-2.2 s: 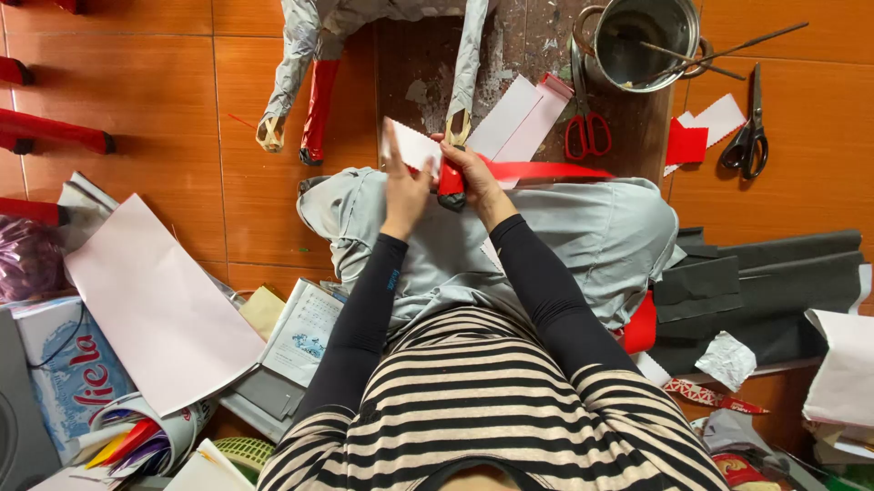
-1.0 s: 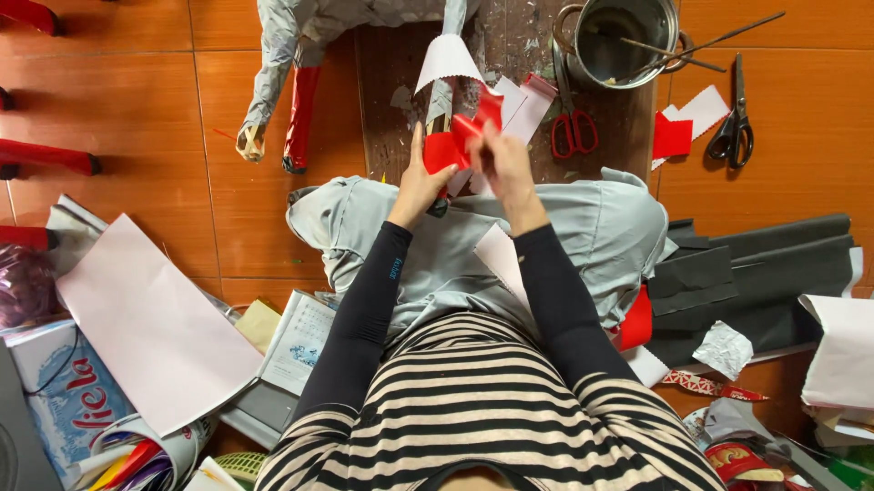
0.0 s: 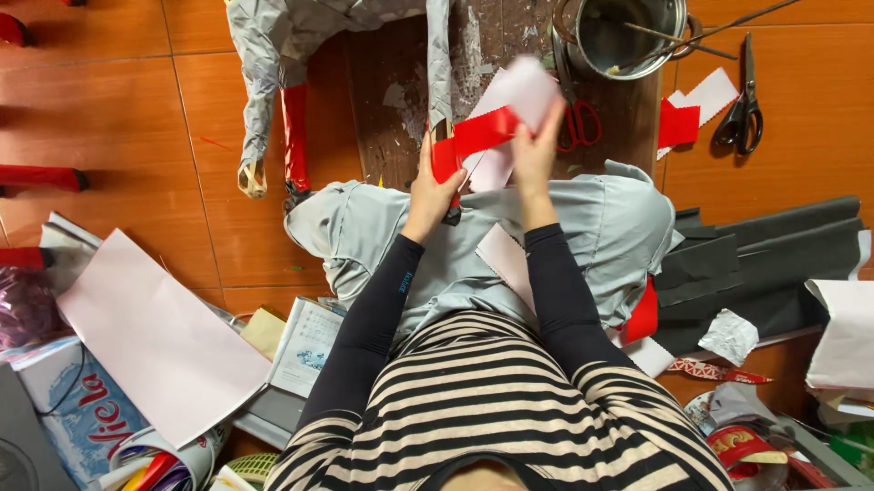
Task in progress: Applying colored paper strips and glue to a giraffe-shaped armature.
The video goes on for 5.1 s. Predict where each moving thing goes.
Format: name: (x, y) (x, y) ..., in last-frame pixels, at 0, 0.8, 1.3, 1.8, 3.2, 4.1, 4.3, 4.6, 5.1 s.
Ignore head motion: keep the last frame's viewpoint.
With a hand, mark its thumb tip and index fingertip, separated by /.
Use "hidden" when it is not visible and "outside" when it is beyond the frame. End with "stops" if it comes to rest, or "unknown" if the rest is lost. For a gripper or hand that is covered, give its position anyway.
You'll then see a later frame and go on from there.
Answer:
paper-covered giraffe armature: (352, 14) (349, 24) (353, 28) (356, 24) (356, 24) (360, 22) (369, 23) (358, 12) (361, 26)
red paper strip with white back: (485, 131) (477, 150) (483, 147) (439, 172) (464, 140) (444, 168) (427, 152) (436, 17) (485, 126)
left hand: (462, 171)/(427, 127) (460, 171)/(428, 132) (456, 169)/(427, 131) (454, 183)/(411, 147) (457, 161)/(420, 124) (467, 186)/(422, 139) (410, 121)/(364, 86) (480, 79)/(470, 13) (456, 143)/(438, 130)
right hand: (524, 124)/(562, 93) (550, 131)/(568, 129) (437, 135)/(435, 148) (437, 145)/(434, 150) (465, 161)/(465, 180) (451, 121)/(430, 126) (455, 127)/(426, 131) (442, 151)/(456, 126) (464, 134)/(457, 137)

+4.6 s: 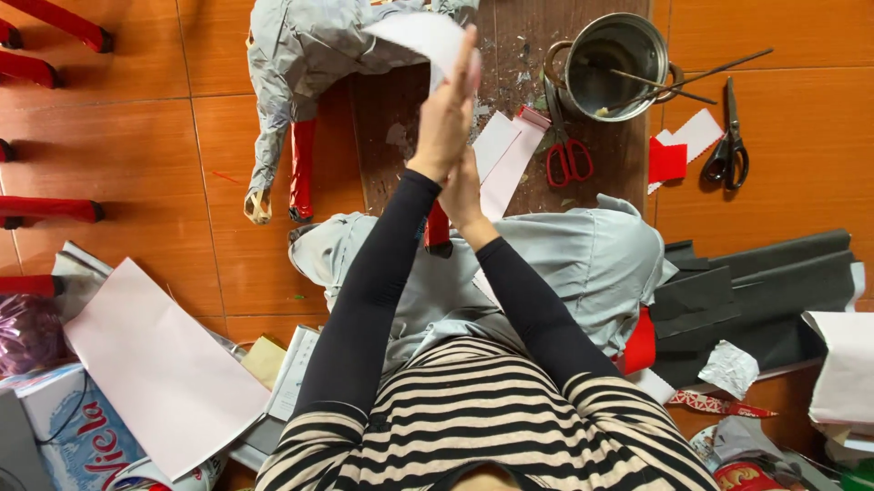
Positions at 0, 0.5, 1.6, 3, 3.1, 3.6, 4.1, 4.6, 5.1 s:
paper-covered giraffe armature: (358, 38) (360, 51) (357, 49) (354, 43) (360, 52) (344, 48) (343, 67) (337, 73) (352, 79)
red paper strip with white back: (426, 38) (477, 141) (402, 118) (415, 119) (419, 122) (427, 117) (424, 133) (415, 128) (429, 138)
long wooden glue stick: (690, 79) (690, 79) (690, 79) (690, 79) (690, 79) (729, 83) (633, 154) (543, 158) (466, 173)
left hand: (468, 94)/(456, 34) (449, 155)/(432, 145) (395, 105)/(355, 64) (455, 165)/(410, 101) (451, 144)/(396, 87) (414, 93)/(369, 48) (418, 92)/(423, 72) (398, 89)/(408, 70) (408, 109)/(417, 86)
right hand: (436, 164)/(449, 141) (458, 150)/(452, 153) (433, 122)/(440, 105) (427, 89)/(411, 92) (428, 92)/(410, 91) (625, 76)/(617, 72) (618, 161)/(617, 152) (529, 170)/(520, 170) (482, 175)/(478, 157)

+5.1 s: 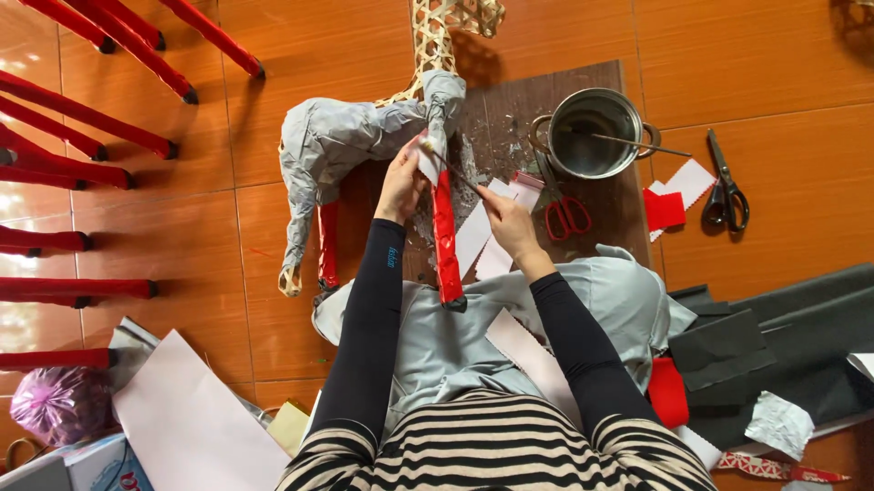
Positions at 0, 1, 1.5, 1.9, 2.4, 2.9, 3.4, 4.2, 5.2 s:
paper-covered giraffe armature: (369, 130) (360, 121) (357, 120) (347, 114) (355, 115) (352, 129) (394, 112) (411, 131) (411, 131)
red paper strip with white back: (437, 175) (438, 168) (443, 163) (429, 158) (437, 191) (435, 177) (462, 154) (536, 113) (536, 113)
long wooden glue stick: (462, 176) (618, 173) stops
small black paper piece: (718, 351) (718, 351) (718, 351) (718, 351) (718, 351) (718, 351) (718, 351) (786, 367) (562, 241)
left hand: (417, 151)/(424, 132) (417, 135)/(438, 132) (423, 153)/(422, 145) (432, 166)/(419, 160) (452, 264)/(452, 248) (440, 246)/(443, 229) (303, 236)/(302, 221) (477, 301)/(487, 294) (497, 325)/(501, 296)
right hand: (485, 199)/(480, 184) (445, 178)/(443, 188) (453, 165)/(455, 174) (447, 153)/(444, 145) (430, 135)/(417, 131) (434, 128)/(427, 132) (457, 239)/(464, 209) (743, 320)/(745, 333) (549, 286)/(535, 262)

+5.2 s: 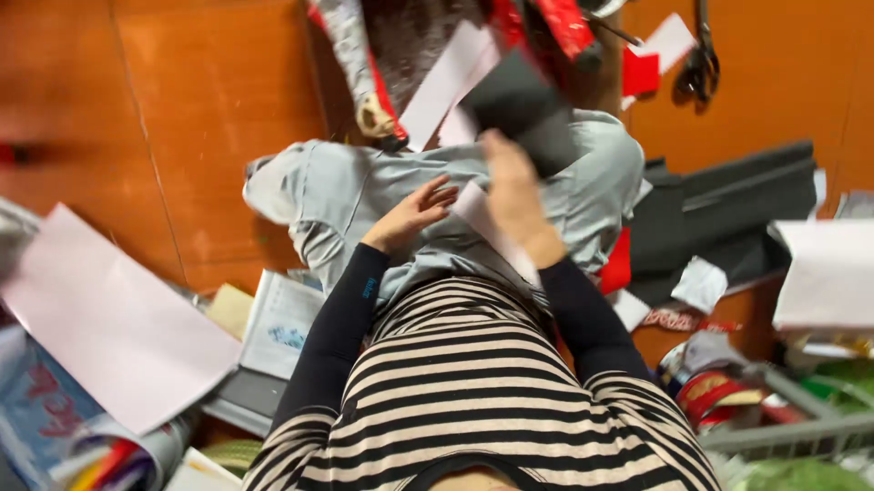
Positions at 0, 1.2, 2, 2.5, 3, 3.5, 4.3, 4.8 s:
small black paper piece: (522, 109) (424, 79) (439, 93) stops
printed booklet: (283, 327) (283, 327) (264, 333) (294, 350) (297, 352) (168, 378) (252, 344) (274, 327)
printed page with blue picture: (284, 329) (284, 329) (297, 320) (324, 328) (329, 315) (283, 257) (343, 246) (345, 246)
left hand: (442, 209)/(448, 178) (293, 283)/(321, 280) (277, 330)/(236, 340) (307, 342)/(288, 390) (302, 343)/(296, 340) (242, 292)/(226, 272) (302, 265)/(292, 244) (302, 261)/(295, 239)
right hand: (500, 167)/(488, 136) (448, 88)/(451, 62) (401, 101)/(404, 94) (410, 144)/(401, 131) (411, 213)/(419, 215) (353, 287)/(346, 278) (365, 307)/(362, 304) (356, 258)/(331, 237)

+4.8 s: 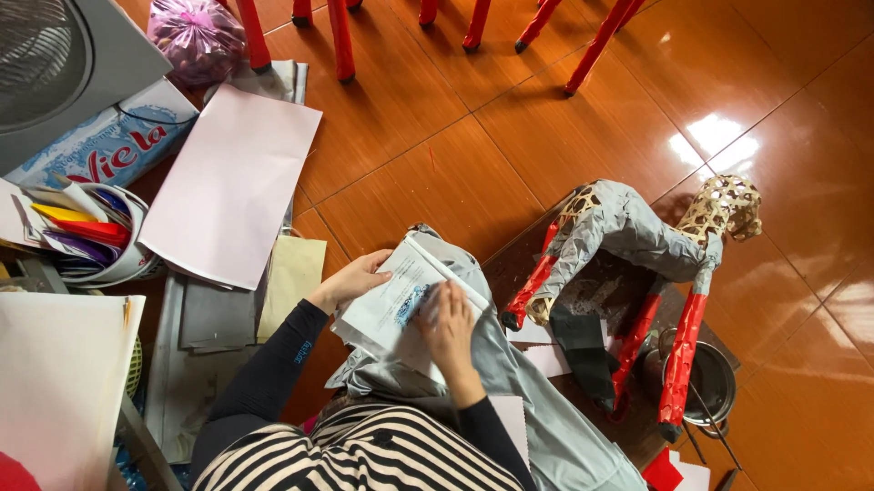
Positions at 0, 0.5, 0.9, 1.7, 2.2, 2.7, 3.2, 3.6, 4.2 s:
printed booklet: (410, 307) (417, 295) (422, 280) (437, 271) (443, 267) (452, 274) (440, 287) (430, 321) (441, 344)
printed page with blue picture: (412, 303) (418, 291) (427, 273) (442, 263) (448, 259) (461, 263) (482, 278) (523, 328) (524, 359)
left hand: (393, 274)/(407, 260) (389, 266)/(395, 243) (377, 270)/(387, 247) (387, 255)/(397, 241) (384, 263)/(396, 239) (393, 249)/(407, 241) (423, 254)/(436, 207) (444, 285)/(462, 284) (476, 309)/(471, 318)
right hand: (417, 321)/(428, 294) (421, 305)/(434, 284) (449, 276)/(449, 269) (410, 304)/(411, 296) (417, 305)/(399, 282) (423, 299)/(425, 296) (443, 311)/(455, 315) (540, 335)/(570, 304) (570, 334)/(557, 329)

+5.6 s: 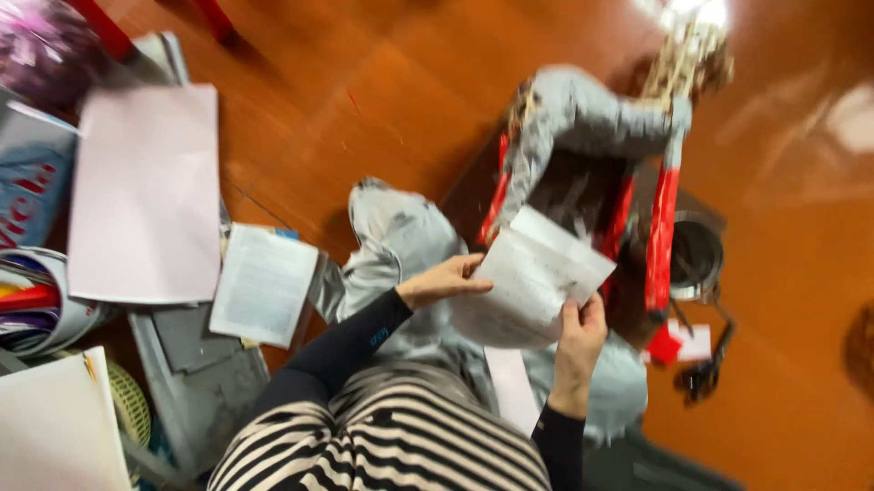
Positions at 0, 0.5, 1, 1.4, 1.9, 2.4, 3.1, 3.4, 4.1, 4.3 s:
paper-covered giraffe armature: (610, 120) (610, 120) (695, 118) (702, 111) (708, 115) (718, 110) (703, 110) (675, 110) (673, 119) (674, 121)
printed page with blue picture: (530, 280) (577, 266) (565, 200) (566, 204) (559, 218) (532, 212) (559, 179) (553, 188) (540, 222) (541, 213)
left hand: (491, 283)/(504, 269) (522, 265)/(533, 257) (553, 174)/(544, 176) (572, 163)/(553, 160) (557, 165)/(546, 163) (570, 158)/(552, 167) (559, 193)/(563, 163) (556, 193)/(561, 163) (557, 195)/(558, 193) (553, 196)/(553, 195)
right hand: (571, 299)/(576, 281) (583, 308)/(616, 287) (576, 231)/(618, 229) (573, 226)/(616, 231) (555, 165)/(589, 148) (575, 158)/(610, 156) (564, 161)/(564, 169) (591, 174)/(554, 168) (547, 228)/(561, 221) (545, 221)/(558, 218)

